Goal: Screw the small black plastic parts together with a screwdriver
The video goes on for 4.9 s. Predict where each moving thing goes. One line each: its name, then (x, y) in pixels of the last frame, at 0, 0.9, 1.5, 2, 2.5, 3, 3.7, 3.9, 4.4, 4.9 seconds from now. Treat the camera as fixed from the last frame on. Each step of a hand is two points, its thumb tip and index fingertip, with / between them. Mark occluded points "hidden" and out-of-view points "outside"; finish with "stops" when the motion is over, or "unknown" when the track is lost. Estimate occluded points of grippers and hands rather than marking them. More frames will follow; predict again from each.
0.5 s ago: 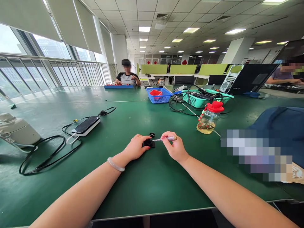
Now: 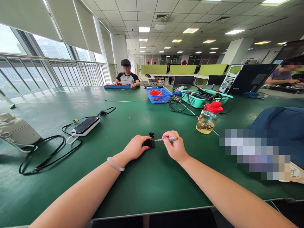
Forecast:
small silver screwdriver: (166, 139) (165, 142) (164, 140) (163, 135) (162, 137) (168, 134) (157, 144) stops
black plastic housing: (149, 144) (148, 144) (147, 140) (147, 143) (141, 139) (137, 143) (131, 149) (114, 153) (104, 158) (90, 161)
small round black plastic part: (152, 135) (152, 135) (152, 135) (152, 135) (152, 135) (150, 146) hidden hidden hidden (72, 165)
left hand: (149, 147)/(152, 139) (149, 148)/(152, 139) (148, 142)/(150, 133) (146, 141)/(146, 139) (144, 142)/(145, 137) (155, 146)/(153, 141) (134, 152)/(134, 149) (119, 155)/(119, 152) (106, 161)/(109, 157) (88, 153)/(88, 144)
right hand: (165, 137)/(163, 142) (163, 140)/(161, 144) (162, 138)/(161, 142) (161, 136)/(158, 136) (161, 137)/(158, 139) (167, 132)/(164, 135) (157, 146)/(156, 146) stops

